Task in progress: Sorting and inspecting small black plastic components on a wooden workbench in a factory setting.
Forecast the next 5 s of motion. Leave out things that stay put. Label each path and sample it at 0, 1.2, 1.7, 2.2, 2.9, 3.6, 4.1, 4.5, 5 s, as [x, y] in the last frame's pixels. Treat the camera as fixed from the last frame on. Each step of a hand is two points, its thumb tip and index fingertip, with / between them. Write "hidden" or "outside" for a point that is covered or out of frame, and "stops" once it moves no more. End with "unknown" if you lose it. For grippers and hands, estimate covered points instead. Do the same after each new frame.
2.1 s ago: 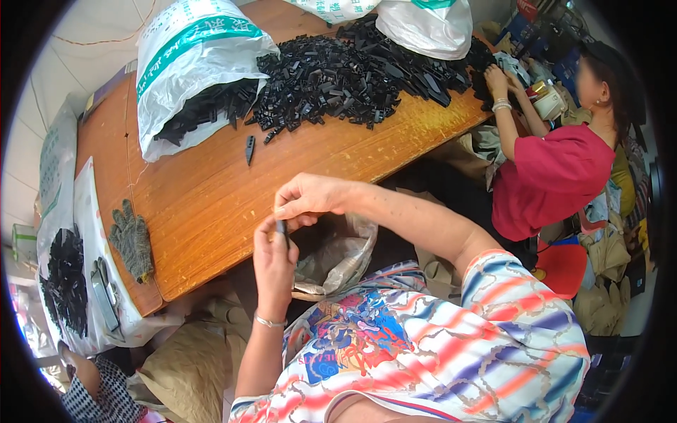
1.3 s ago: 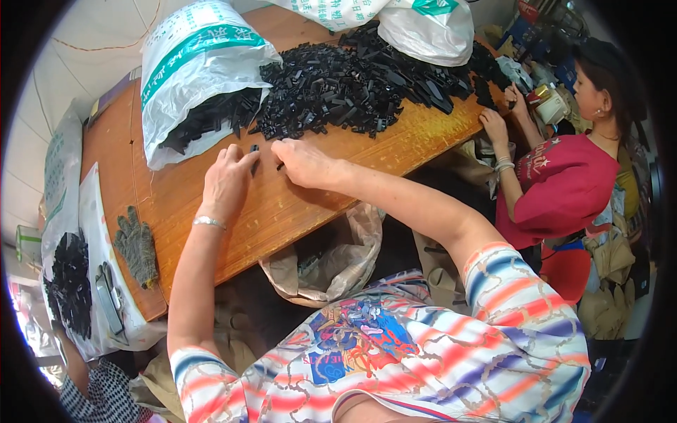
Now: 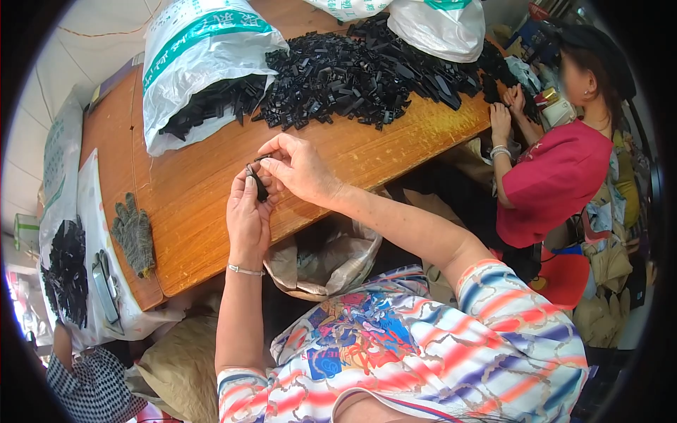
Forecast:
pointed black clip half: [258, 185] [259, 178] [263, 183] [266, 180] [279, 215] hidden hidden hidden hidden
small black clip lever: [262, 158] [266, 165] [263, 178] [267, 169] hidden hidden hidden hidden hidden
small black clip lever: hidden hidden hidden hidden hidden hidden [273, 144] [268, 145] [261, 202]
left hand: [246, 175]/[257, 164] [255, 178]/[266, 177] [258, 181]/[268, 185] [253, 169]/[266, 177] [265, 199]/[275, 189] [256, 164]/[258, 152] [252, 105]/[253, 89] [234, 155]/[240, 131] [223, 184]/[228, 166]
right hand: [265, 160]/[264, 154] [270, 167]/[271, 157] [269, 182]/[274, 171] [268, 173]/[273, 162] [267, 195]/[275, 205] [277, 136]/[276, 127] [283, 144]/[282, 136] [281, 144]/[275, 138] [270, 165]/[265, 162]

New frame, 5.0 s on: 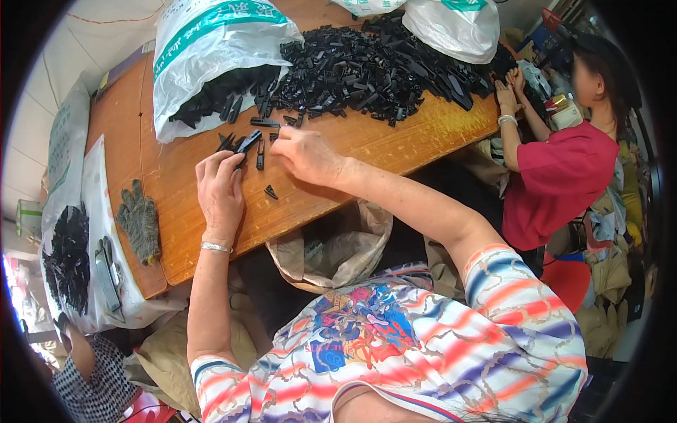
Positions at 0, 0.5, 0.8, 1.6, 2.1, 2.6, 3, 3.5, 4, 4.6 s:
pointed black clip half: [260, 155] [262, 152] [256, 163] [269, 185] [269, 188] [269, 180] [274, 176] [282, 192] hidden hidden
small black clip lever: [271, 192] hidden hidden [271, 156] [272, 164] [267, 174] [275, 163] hidden hidden hidden
small black clip lever: hidden [290, 141] [290, 141] [290, 141] [290, 141] [290, 141] [290, 141] [290, 141] [291, 155] [293, 172]
left hand: [233, 172]/[239, 154] [265, 165]/[261, 157] [258, 167]/[256, 158] [260, 173]/[274, 174] [262, 175]/[273, 179] [261, 175]/[272, 186] [263, 166]/[275, 178] [269, 183]/[277, 173] [304, 245]/[302, 232] [245, 174]/[236, 176]
right hand: [282, 156]/[277, 152] [276, 185]/[277, 177] [285, 157]/[284, 157] [273, 159]/[273, 153] [274, 170]/[275, 160] [274, 179]/[280, 168] [277, 169]/[284, 159] [275, 183]/[282, 191] [287, 141]/[291, 136] [295, 173]/[292, 165]

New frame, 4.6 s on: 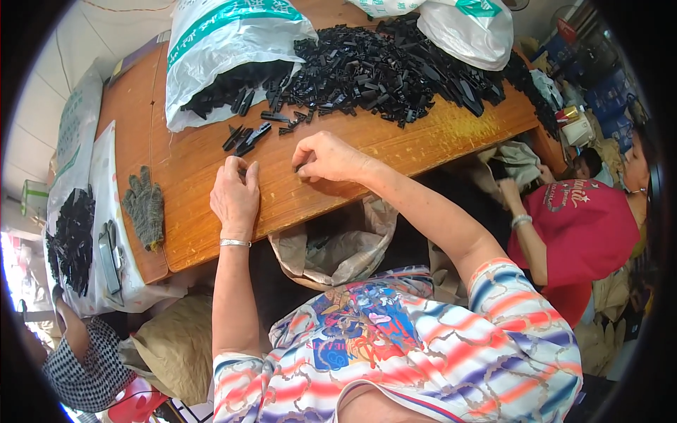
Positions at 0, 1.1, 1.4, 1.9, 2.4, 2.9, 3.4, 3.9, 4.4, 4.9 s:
pointed black clip half: [241, 167] [262, 176] [266, 184] [265, 188] [262, 186] [266, 187] [270, 184] [275, 178] hidden hidden
small black clip lever: [299, 167] [266, 162] [266, 168] [267, 162] [267, 167] [264, 181] [269, 174] hidden hidden hidden
left hand: [252, 166]/[244, 168] [256, 173]/[263, 160] [260, 174]/[265, 166] [253, 177]/[262, 169] [259, 180]/[267, 174] [258, 181]/[271, 187] [258, 170]/[269, 180] [263, 173]/[266, 161] [309, 245]/[299, 223] [246, 183]/[240, 170]
right hand: [302, 169]/[299, 160] [270, 161]/[266, 161] [271, 165]/[267, 163] [270, 166]/[266, 160] [268, 172]/[265, 163] [270, 184]/[275, 175] [272, 175]/[277, 165] [274, 163]/[278, 168] [290, 171]/[295, 171] [274, 140]/[287, 125]

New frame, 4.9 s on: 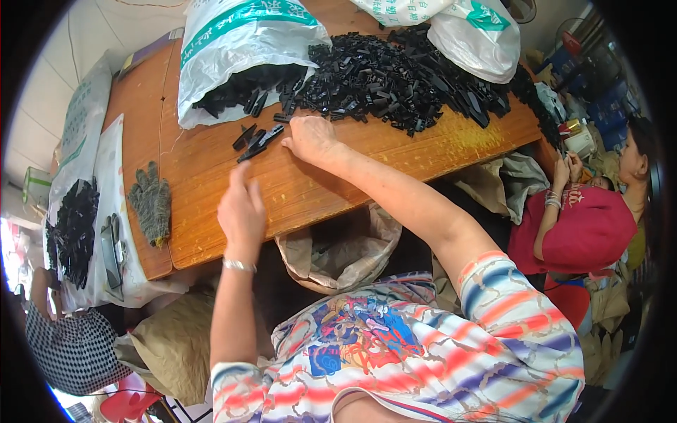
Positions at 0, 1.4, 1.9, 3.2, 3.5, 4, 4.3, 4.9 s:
pointed black clip half: [251, 153] [273, 180] [269, 187] [272, 187] [277, 173] [290, 188] hidden hidden
pointed black clip half: [256, 137] [256, 137] [256, 137] [256, 137] [256, 137] [256, 137] [256, 137] [270, 145]
left hand: [255, 183]/[249, 170] [256, 167]/[260, 162] [261, 173]/[273, 163] [267, 178]/[280, 187] [269, 166]/[283, 177] [277, 181]/[284, 168] [307, 242]/[297, 221] [277, 149]/[267, 137]
right hand: [284, 143]/[297, 128] [286, 168]/[285, 159] [281, 160]/[280, 154] [284, 189]/[285, 180] [284, 171]/[289, 162] [285, 180]/[291, 192] [301, 182]/[307, 182] [302, 140]/[298, 136]

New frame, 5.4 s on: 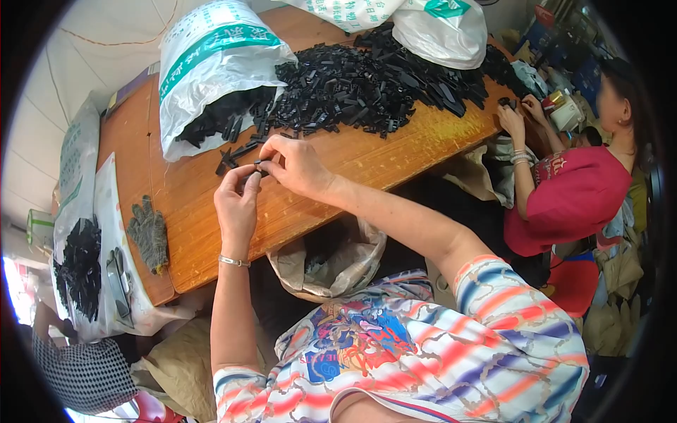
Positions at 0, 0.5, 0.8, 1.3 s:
pointed black clip half: [257, 172] [232, 185] [251, 186] [256, 195]
small black clip lever: [261, 162] [254, 166] [254, 170] [258, 178]
left hand: [257, 174]/[256, 170] [240, 183]/[238, 174] [257, 187]/[260, 179] [251, 190]/[261, 186]
right hand: [263, 161]/[267, 155] [258, 168]/[257, 161] [259, 170]/[260, 168] [263, 179]/[263, 172]

